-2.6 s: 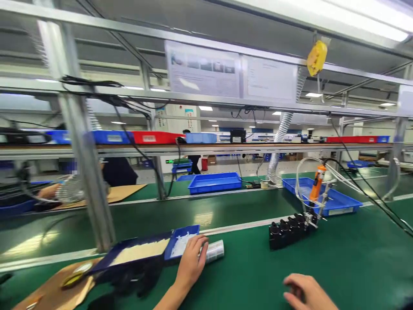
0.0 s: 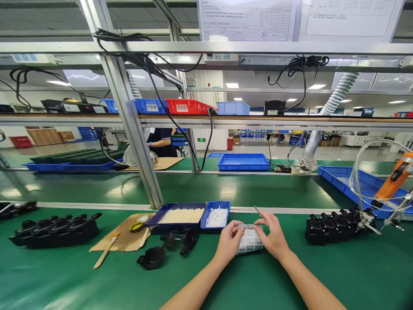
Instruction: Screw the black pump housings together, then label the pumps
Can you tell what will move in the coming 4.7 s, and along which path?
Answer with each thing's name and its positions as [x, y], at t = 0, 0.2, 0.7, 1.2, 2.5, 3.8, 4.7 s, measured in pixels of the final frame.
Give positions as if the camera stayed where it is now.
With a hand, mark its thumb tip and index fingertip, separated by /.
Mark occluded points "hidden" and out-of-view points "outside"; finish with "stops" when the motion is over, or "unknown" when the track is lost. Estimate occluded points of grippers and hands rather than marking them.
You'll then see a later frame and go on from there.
roll of white labels: [249, 239] [248, 239] [248, 241] [247, 235] [243, 224] stops
black pump housing: [314, 230] [314, 230] [314, 230] [314, 230] [259, 246] [256, 242] [257, 241]
small white label sticker: hidden hidden hidden hidden [270, 230] [259, 249] [257, 248]
left hand: [245, 227]/[244, 227] [245, 226]/[242, 231] [252, 238]/[250, 229] [244, 241]/[246, 222] [261, 266]/[259, 230] [258, 263]/[257, 228] [258, 262]/[257, 228]
right hand: [259, 226]/[258, 211] [257, 229]/[253, 217] [251, 235]/[247, 221] [304, 216]/[307, 202] [273, 232]/[285, 211] [264, 243]/[276, 217] [265, 247]/[269, 224]

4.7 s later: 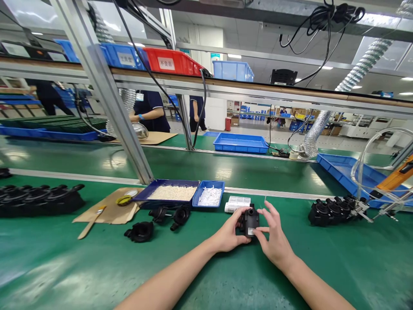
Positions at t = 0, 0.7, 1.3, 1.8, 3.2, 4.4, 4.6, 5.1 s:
black pump housing: [250, 222] [262, 244] [271, 257] stops
black pump housing: [319, 213] [319, 213] [277, 219] [288, 216] [282, 211] [292, 244] [293, 250] [290, 255]
black pump housing: [333, 210] [333, 210] [333, 210] [333, 210] [333, 210] [333, 210] [333, 210] [320, 214]
small white label sticker: hidden hidden hidden [299, 203] [279, 222] hidden hidden hidden
small white label sticker: hidden hidden hidden [312, 190] [291, 197] [298, 194] [299, 193] [314, 202]
left hand: [249, 242]/[252, 210] [252, 260]/[260, 245] [263, 232]/[262, 207] [283, 230]/[280, 205] [283, 214]/[282, 204] [286, 233]/[291, 236] [280, 244]/[286, 244] [285, 224]/[282, 210]
right hand: [258, 229]/[265, 208] [306, 200]/[330, 187] [286, 216]/[298, 188] [306, 204]/[312, 195] [285, 216]/[291, 201] [288, 276]/[285, 213] [300, 229]/[304, 199] [322, 204]/[335, 192]

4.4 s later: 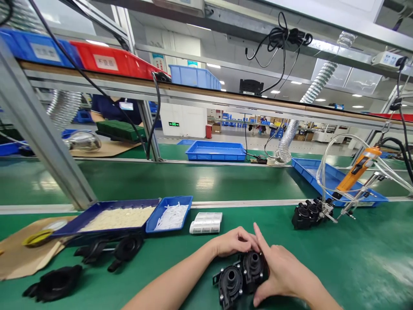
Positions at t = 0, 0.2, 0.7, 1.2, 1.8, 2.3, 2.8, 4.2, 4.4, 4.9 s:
roll of white labels: [206, 223] [206, 223] [206, 223] [206, 223] [206, 223] [206, 223] [206, 223] [249, 235] [246, 236] [248, 233]
black pump housing: [254, 268] [248, 281] [239, 298] stops
black pump housing: [301, 216] [301, 216] [292, 222] [252, 231] [250, 227] [250, 226] [257, 235] [254, 275] stops
small white label sticker: [269, 203] [271, 202] [287, 209] [262, 223] [252, 237] [251, 236] hidden hidden hidden hidden
left hand: [253, 251]/[260, 253] [245, 267]/[254, 264] [256, 239]/[255, 222] [256, 233]/[254, 217] [255, 226]/[253, 217] [255, 226]/[252, 217] [257, 245]/[258, 224] [248, 229]/[247, 209] [248, 235]/[249, 216] [249, 230]/[250, 219]
right hand: [257, 304]/[257, 226] [270, 242]/[275, 208] [293, 211]/[305, 197] [267, 224]/[266, 229] [255, 231]/[258, 240] [255, 234]/[258, 240] [256, 251]/[261, 241] [257, 232]/[255, 219] [259, 235]/[256, 219] [258, 226]/[257, 227]

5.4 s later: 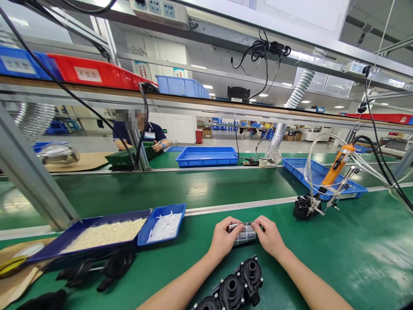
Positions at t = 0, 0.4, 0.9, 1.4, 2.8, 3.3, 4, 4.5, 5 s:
roll of white labels: [243, 233] [242, 232] [244, 233] [246, 233] hidden hidden [226, 217] stops
black pump housing: [301, 208] [301, 208] [301, 208] [301, 208] hidden hidden [245, 229] [246, 227] [247, 226]
small white label sticker: hidden hidden hidden hidden hidden hidden [257, 220] [250, 235] [249, 235]
right hand: [253, 223]/[253, 230] [256, 223]/[254, 222] [255, 224]/[255, 224] [255, 225]/[253, 215] unknown

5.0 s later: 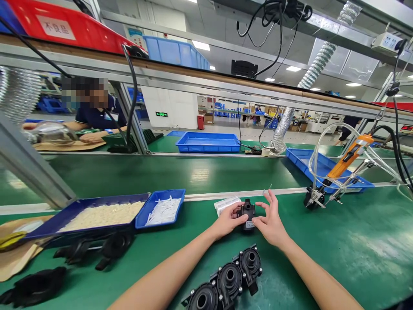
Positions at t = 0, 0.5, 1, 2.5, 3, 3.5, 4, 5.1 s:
black pump housing: [247, 215] [246, 215] [258, 228] [267, 263] stops
black pump housing: [312, 198] [312, 198] [312, 198] [250, 213] [251, 212] [250, 212] [251, 211] [277, 249]
small white label sticker: hidden hidden hidden [262, 216] [254, 220] [254, 219] [253, 220] hidden
small white label sticker: hidden hidden hidden hidden hidden hidden [271, 189] [271, 201]
left hand: [248, 217]/[247, 205] [247, 214]/[247, 205] [254, 230]/[256, 216] [253, 212]/[253, 199] [252, 212]/[254, 199] [252, 212]/[254, 199] [252, 212]/[254, 199] [268, 268]/[270, 212]
right hand: [254, 217]/[269, 191] [253, 221]/[266, 193] [274, 209]/[282, 184] [267, 210]/[271, 193] [258, 216]/[265, 196] [258, 214]/[266, 196] [257, 217]/[268, 194] [291, 265]/[272, 208]

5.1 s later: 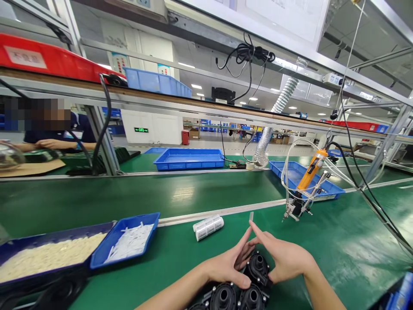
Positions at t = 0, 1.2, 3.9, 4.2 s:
black pump housing: [257, 268] [249, 297] hidden hidden
black pump housing: hidden hidden [288, 246] [244, 235]
small white label sticker: [251, 216] [248, 243] [296, 222] [247, 205]
left hand: [245, 292]/[251, 228] [245, 273]/[258, 238] unknown
right hand: [271, 284]/[252, 223] outside/[250, 251] [304, 257]/[295, 224] [258, 242]/[247, 212]

